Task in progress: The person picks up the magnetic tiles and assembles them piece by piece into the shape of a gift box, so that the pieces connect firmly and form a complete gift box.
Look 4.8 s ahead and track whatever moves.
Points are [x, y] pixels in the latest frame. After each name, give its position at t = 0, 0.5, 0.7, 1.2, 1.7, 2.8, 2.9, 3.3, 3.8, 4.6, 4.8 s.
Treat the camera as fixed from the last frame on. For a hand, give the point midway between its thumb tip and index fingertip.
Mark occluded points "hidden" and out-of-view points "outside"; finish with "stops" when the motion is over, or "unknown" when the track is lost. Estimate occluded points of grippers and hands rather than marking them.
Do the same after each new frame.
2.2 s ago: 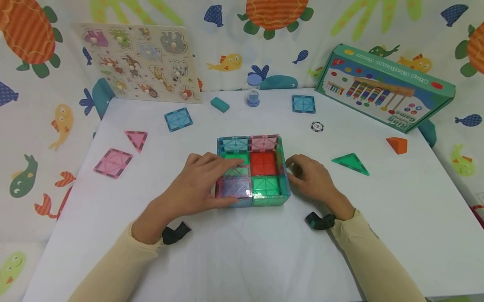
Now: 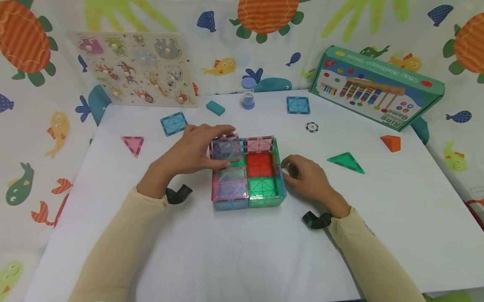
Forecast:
blue square magnetic tile: [298, 105] [298, 105] [298, 105] [298, 105] [294, 107] [273, 135] [269, 137] [258, 149] stops
left hand: [226, 148] [227, 151] [223, 149] [205, 191] [205, 195] [208, 194] [208, 194] [208, 193] [207, 191] [170, 121] [169, 121]
right hand: [278, 171] [278, 171] [278, 171] [278, 169] [296, 112] [270, 129] [265, 134] [252, 143] [251, 145] [274, 136] [277, 148]

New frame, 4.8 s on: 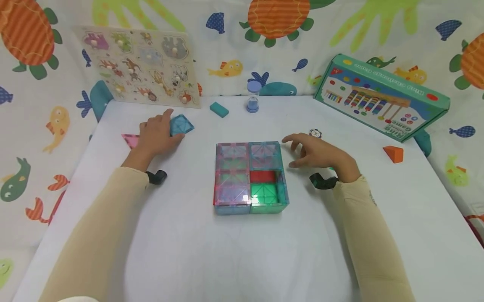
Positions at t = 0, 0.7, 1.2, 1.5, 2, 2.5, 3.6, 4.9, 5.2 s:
blue square magnetic tile: [180, 126] [268, 184] stops
green triangular magnetic tile: [358, 173] [358, 173] [358, 173] [358, 173] [358, 173] [348, 166] [273, 158] [267, 169] [271, 169]
left hand: [172, 120] [269, 178] [262, 184] [218, 180] [214, 193] [212, 193] [210, 194] [136, 141] [133, 145]
right hand: [281, 154] [277, 160] [278, 161] [278, 163] [311, 146] [342, 167] [280, 155] [290, 162] [288, 164]

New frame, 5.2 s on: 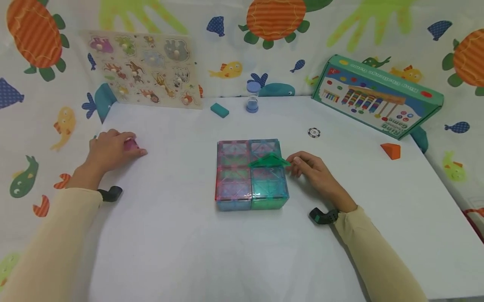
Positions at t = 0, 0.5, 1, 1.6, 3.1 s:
pink triangular magnetic tile: [131, 145] [159, 165] [191, 166] [237, 167] [236, 161]
left hand: [135, 144] [168, 157] [254, 171] [245, 164] [234, 156]

